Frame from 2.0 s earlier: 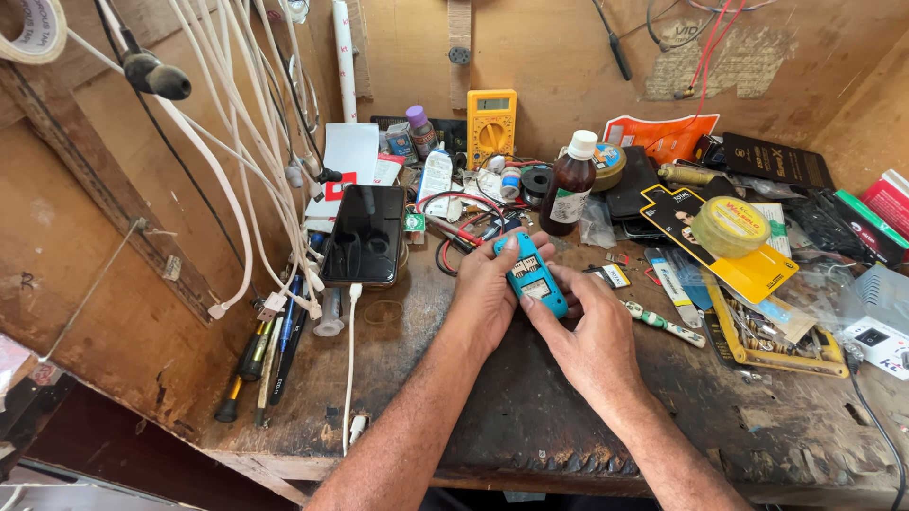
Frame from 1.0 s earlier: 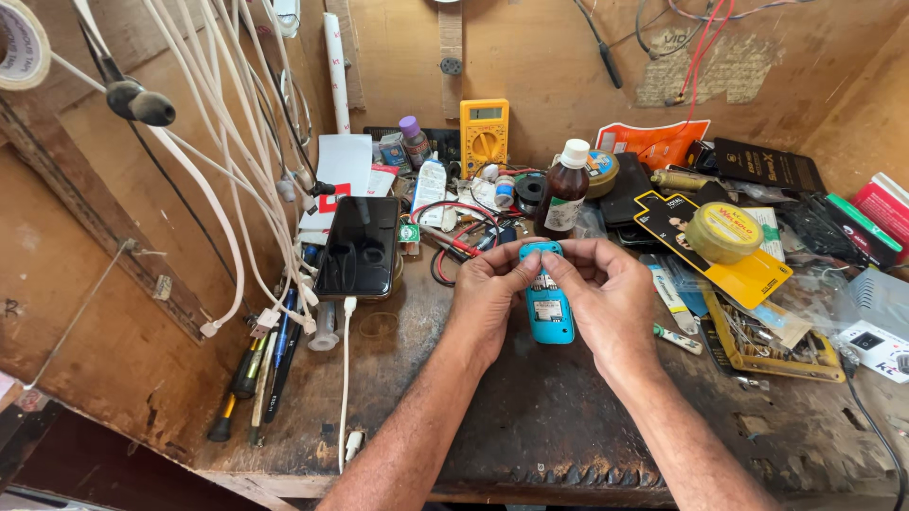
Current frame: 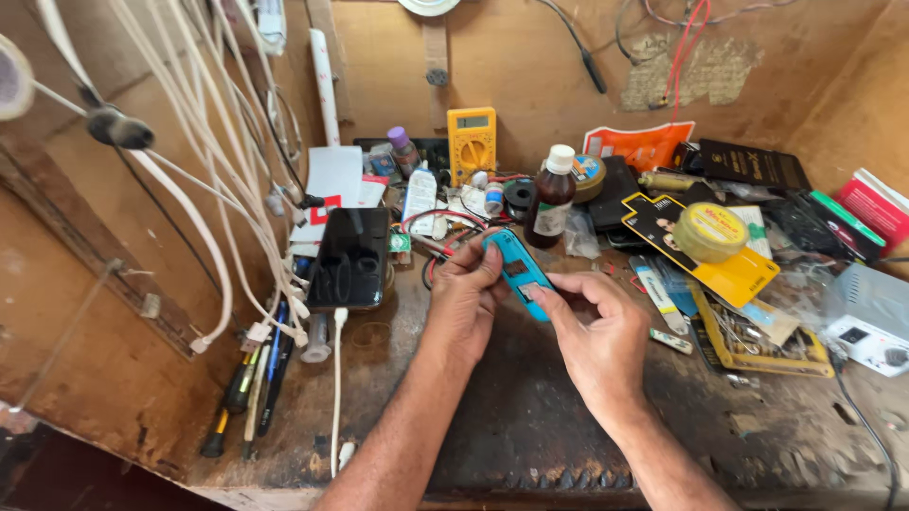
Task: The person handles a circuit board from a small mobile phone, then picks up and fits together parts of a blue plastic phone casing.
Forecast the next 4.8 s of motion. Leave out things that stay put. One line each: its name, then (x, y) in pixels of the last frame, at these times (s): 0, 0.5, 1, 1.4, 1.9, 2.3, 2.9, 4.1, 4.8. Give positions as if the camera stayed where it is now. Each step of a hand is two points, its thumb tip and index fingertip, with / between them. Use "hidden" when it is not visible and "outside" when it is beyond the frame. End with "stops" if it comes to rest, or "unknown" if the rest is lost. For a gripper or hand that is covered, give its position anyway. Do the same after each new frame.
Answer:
small blue and black keypad phone: (521, 275) (541, 282) (559, 286) (555, 296) (567, 287) (556, 284) (557, 280) (533, 294) (541, 291)
left hand: (494, 248)/(499, 232) (529, 260)/(530, 255) (526, 267)/(533, 257) (528, 268)/(531, 260) (536, 273)/(541, 256) (542, 276)/(547, 258) (533, 272)/(539, 259) (513, 258)/(523, 252) (521, 269)/(523, 264)
right hand: (538, 289)/(546, 279) (557, 292)/(569, 286) (551, 283)/(563, 272) (537, 291)/(550, 280) (554, 288)/(571, 272) (554, 281)/(563, 268) (539, 279)/(558, 268) (536, 289)/(547, 278) (528, 287)/(540, 277)

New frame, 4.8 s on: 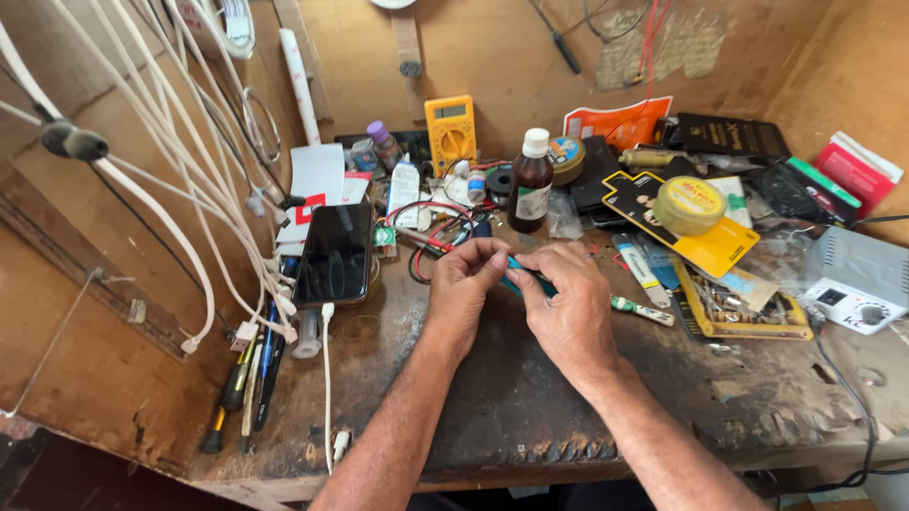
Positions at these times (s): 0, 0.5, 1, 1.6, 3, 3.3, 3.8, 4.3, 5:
small blue and black keypad phone: (525, 275) (531, 265) (527, 267) (544, 258) (499, 256) (525, 259) (519, 282) (519, 289) (520, 290)
left hand: (505, 255)/(508, 249) (505, 251)/(511, 236) (518, 257)/(515, 244) (527, 266)/(524, 236) (493, 248)/(472, 219) (504, 264)/(481, 240) (501, 243)/(533, 245) (516, 249)/(543, 246) (516, 250)/(542, 243)
right hand: (511, 272)/(522, 261) (543, 259)/(539, 261) (547, 262)/(537, 264) (577, 248)/(578, 239) (568, 254)/(558, 243) (554, 263)/(564, 236) (546, 267)/(549, 245) (549, 260)/(547, 233) (553, 260)/(549, 244)

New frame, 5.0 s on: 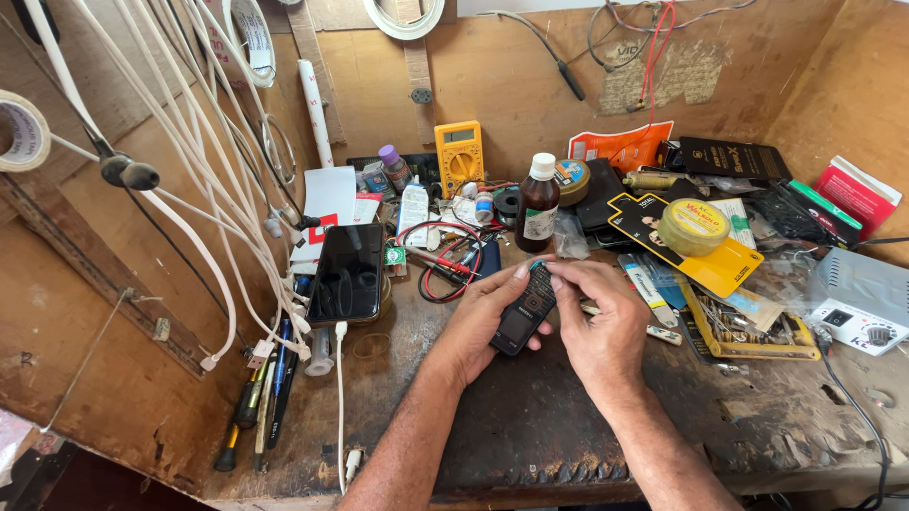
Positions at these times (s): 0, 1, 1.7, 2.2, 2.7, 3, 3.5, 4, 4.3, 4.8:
left hand: (523, 269)/(548, 262) (530, 276)/(556, 260) (511, 270)/(517, 252) (520, 278)/(524, 242) (511, 269)/(529, 248) (514, 269)/(529, 243) (516, 270)/(534, 248) (515, 269)/(534, 248) (517, 270)/(538, 257) (526, 266)/(549, 280)
right hand: (559, 279)/(555, 264) (561, 278)/(562, 273) (537, 298)/(538, 292) (543, 274)/(538, 254) (529, 273)/(517, 251) (538, 277)/(518, 255) (528, 248)/(533, 246) (524, 255)/(532, 251) (528, 255)/(528, 249) (535, 270)/(540, 260)

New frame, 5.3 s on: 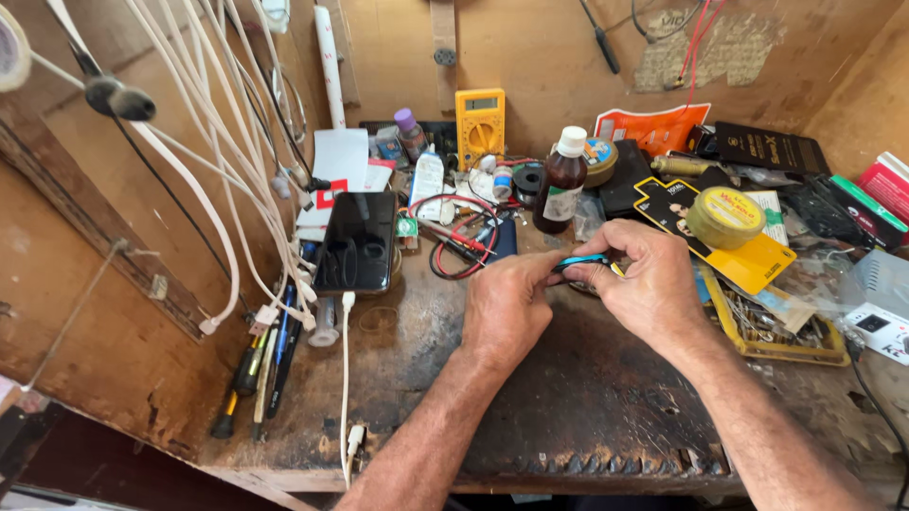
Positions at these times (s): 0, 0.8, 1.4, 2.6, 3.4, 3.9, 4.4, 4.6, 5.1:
small blue and black keypad phone: (575, 267) (557, 285) (558, 285) (572, 284) (567, 267) (544, 261) stops
left hand: (538, 280)/(566, 248) (555, 282)/(557, 269) (556, 281)/(556, 267) (556, 277)/(555, 261) (546, 250)/(545, 251) (546, 250)/(518, 216) (555, 258)/(518, 214) (568, 274)/(521, 211) (572, 286)/(522, 214)
right hand: (571, 275)/(584, 260) (576, 286)/(578, 274) (579, 289)/(583, 275) (579, 297)/(583, 267) (584, 285)/(594, 261) (579, 287)/(569, 267) (578, 294)/(571, 270) (578, 294)/(572, 270) (583, 295)/(604, 228)

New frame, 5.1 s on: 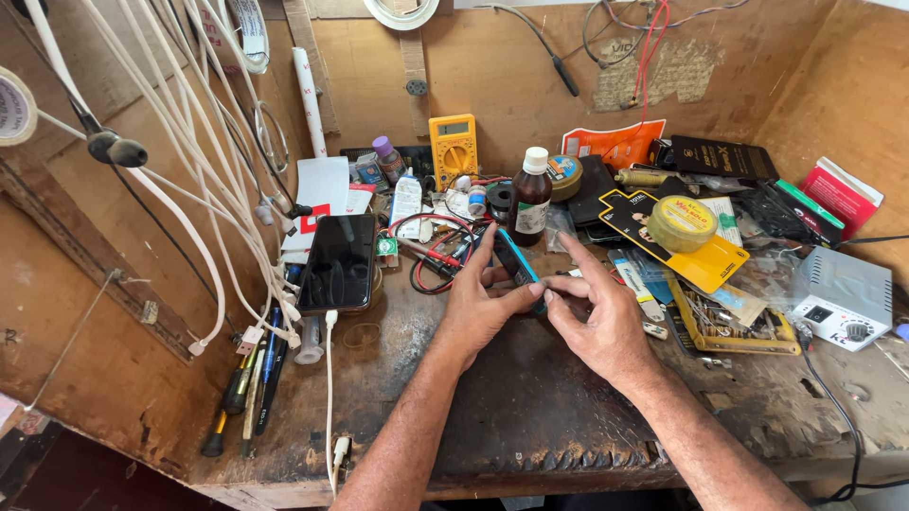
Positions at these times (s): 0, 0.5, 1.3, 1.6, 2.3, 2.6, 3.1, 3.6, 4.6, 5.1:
small blue and black keypad phone: (516, 265) (520, 267) (521, 277) (521, 280) (505, 269) (502, 272) (504, 273) (506, 279) stops
left hand: (540, 290)/(492, 226) (529, 284)/(494, 226) (493, 264)/(493, 237) (498, 263)/(496, 239) (514, 272)/(489, 240) (516, 273)/(487, 243) (510, 259)/(483, 232) (508, 259)/(483, 249) stops
right hand: (551, 299)/(565, 235) (551, 294)/(558, 242) (524, 318)/(534, 273) (526, 314)/(537, 272) (536, 297)/(537, 285) (532, 300)/(535, 292) (535, 301)/(537, 286) (543, 297)/(552, 284) (537, 298)/(551, 289) (537, 297)/(544, 283)

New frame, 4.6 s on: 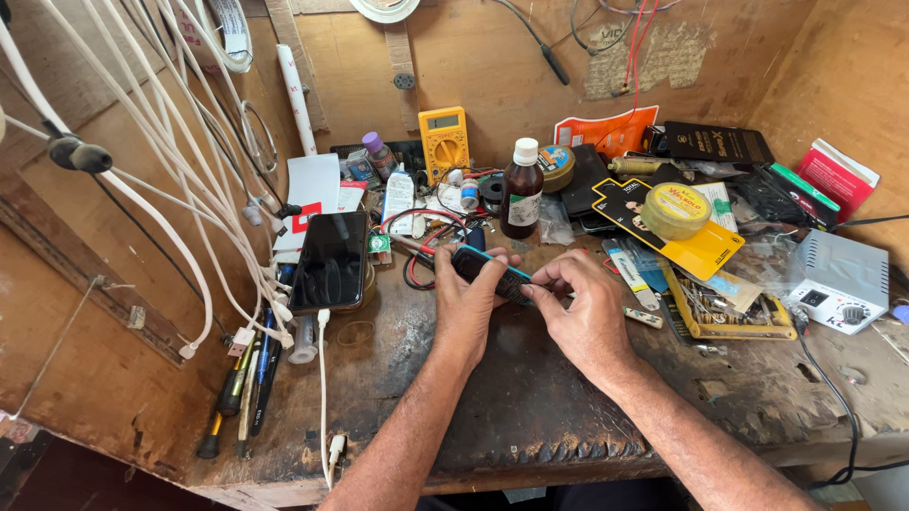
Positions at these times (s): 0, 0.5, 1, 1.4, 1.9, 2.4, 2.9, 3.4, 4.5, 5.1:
left hand: (501, 256)/(475, 246) (502, 257)/(478, 247) (492, 254)/(471, 243) (496, 256)/(474, 247) (497, 259)/(474, 248) (495, 258)/(472, 247) (484, 248)/(473, 237) (478, 250)/(457, 228) (481, 253)/(462, 232) (482, 254)/(464, 231)
right hand: (527, 291)/(541, 281) (527, 289)/(534, 275) (519, 296)/(530, 277) (523, 292)/(531, 284) (528, 291)/(528, 285) (526, 292)/(522, 282) (551, 262)/(533, 270) (544, 266)/(532, 268) (536, 278)/(531, 277) (535, 282)/(531, 280)

